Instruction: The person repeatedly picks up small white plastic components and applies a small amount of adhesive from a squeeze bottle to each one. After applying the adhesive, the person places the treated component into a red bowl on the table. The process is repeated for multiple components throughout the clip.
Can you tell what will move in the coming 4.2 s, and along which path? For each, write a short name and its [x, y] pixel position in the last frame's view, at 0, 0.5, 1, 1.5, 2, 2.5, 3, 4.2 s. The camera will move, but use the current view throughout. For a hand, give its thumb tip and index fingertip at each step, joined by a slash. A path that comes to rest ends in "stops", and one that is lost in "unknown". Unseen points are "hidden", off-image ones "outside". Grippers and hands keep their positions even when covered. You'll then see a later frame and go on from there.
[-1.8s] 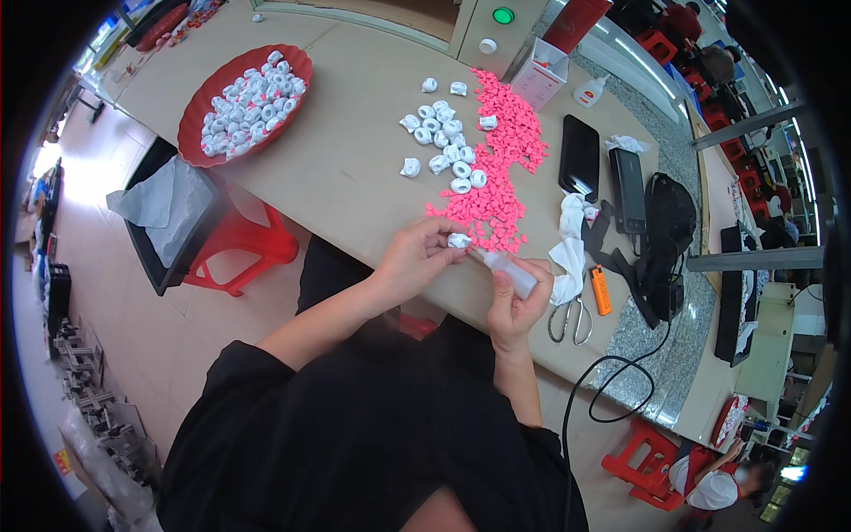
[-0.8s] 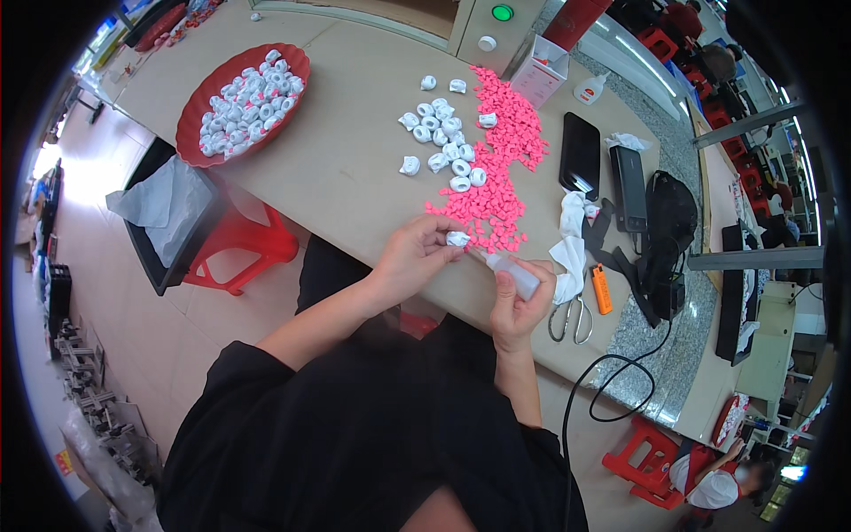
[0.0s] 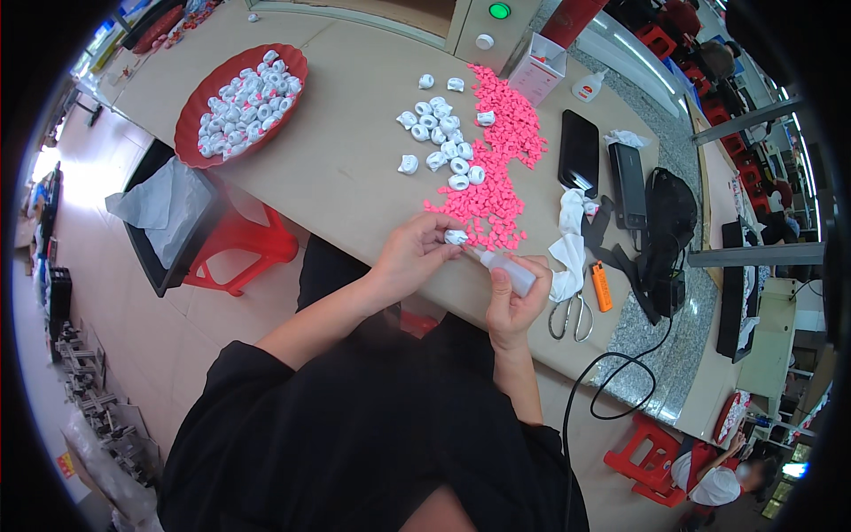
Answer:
translucent glue squeeze bottle: [511, 271] [562, 275] [531, 276] [534, 269] [506, 263] [501, 265] [489, 277] [516, 258]
tiny pink plastic piece: hidden hidden hidden [499, 254] [467, 253] [465, 251] [463, 251] hidden
left hand: [456, 247]/[459, 227] [455, 251]/[458, 230] [455, 251]/[459, 231] [457, 250]/[465, 230] [456, 253]/[470, 238] [457, 255]/[469, 242] [456, 250]/[467, 238] [419, 172]/[404, 162]
right hand: [494, 269]/[516, 259] [544, 276]/[571, 261] [520, 270]/[528, 261] [504, 255]/[503, 251] [471, 255]/[477, 250] [468, 253]/[472, 248] [467, 261]/[471, 250] [520, 259]/[519, 242]

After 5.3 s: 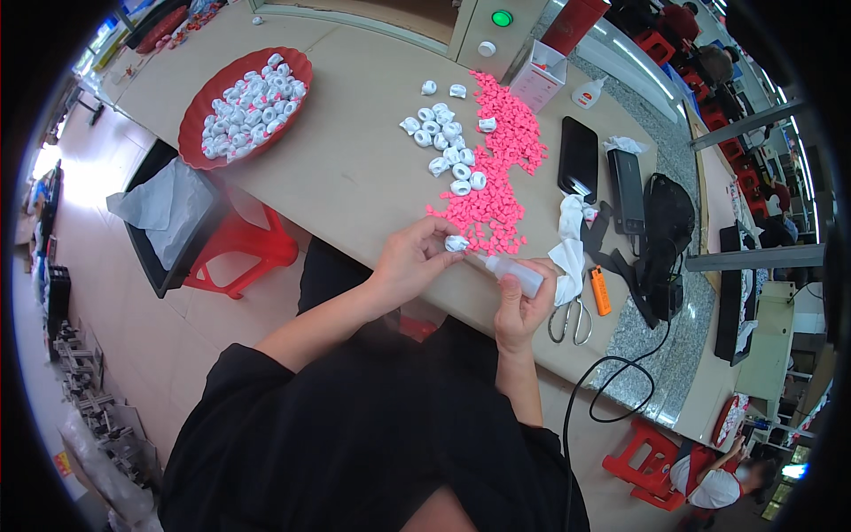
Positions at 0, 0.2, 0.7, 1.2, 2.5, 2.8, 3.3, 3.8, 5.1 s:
translucent glue squeeze bottle: [516, 274] [516, 274] [515, 273] [509, 275] [555, 268] [549, 275] [505, 289] [519, 279] [502, 288]
small white plastic component: [456, 243] [456, 243] [456, 244] [456, 245] [453, 244] [446, 240] [443, 248] [446, 250] [456, 280]
tiny pink plastic piece: hidden hidden hidden hidden hidden hidden hidden [496, 258] [461, 284]
left hand: [456, 256]/[455, 237] [455, 256]/[455, 238] [454, 256]/[454, 238] [454, 257]/[454, 237] [454, 257]/[450, 239] [452, 253]/[449, 233] [447, 263]/[453, 243] [452, 264]/[458, 243] [453, 290]/[466, 272]
right hand: [506, 275]/[519, 265] [506, 274]/[519, 264] [503, 274]/[518, 264] [493, 275]/[516, 264] [544, 271]/[554, 263] [531, 279]/[550, 261] [494, 275]/[500, 265] [498, 266]/[502, 261] [467, 283]/[475, 272]

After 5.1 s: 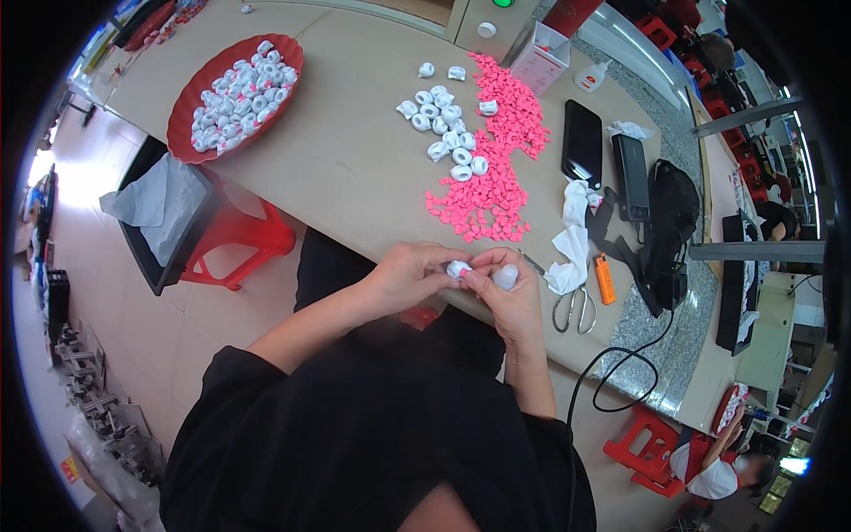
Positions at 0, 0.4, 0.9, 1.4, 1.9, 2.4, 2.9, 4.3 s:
translucent glue squeeze bottle: [505, 277] [506, 275] [498, 269] [489, 276] [482, 281] [502, 260] [487, 276] [523, 269]
small white plastic component: [457, 269] [458, 266] [454, 253] [451, 250] [447, 252] [460, 244] [453, 244] [319, 124]
tiny pink plastic piece: [463, 273] [463, 270] [460, 259] [456, 257] [455, 257] [466, 245] [462, 251] hidden
left hand: [454, 279]/[467, 260] [453, 269]/[470, 256] [454, 261]/[465, 250] [451, 258]/[463, 248] [451, 256]/[462, 248] [460, 245]/[471, 251] [453, 253]/[471, 244] [317, 127]/[323, 120]
right hand: [469, 272]/[477, 260] [469, 271]/[475, 258] [464, 259]/[470, 251] [461, 263]/[462, 254] [460, 263]/[463, 254] [472, 250]/[470, 247] [463, 258]/[467, 252] [510, 252]/[509, 237]

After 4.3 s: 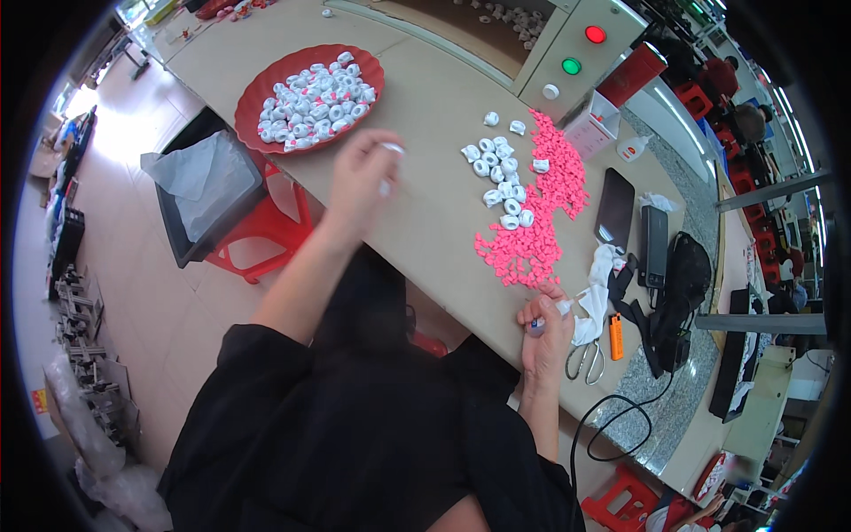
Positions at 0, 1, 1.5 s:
translucent glue squeeze bottle: [549, 317] [568, 298] [551, 308]
small white plastic component: [492, 197] [478, 239] [494, 271]
left hand: [391, 151]/[398, 145] [473, 244]/[484, 233] [489, 282]/[497, 262]
right hand: [541, 300]/[541, 286] [578, 300]/[576, 285] [544, 307]/[557, 299]

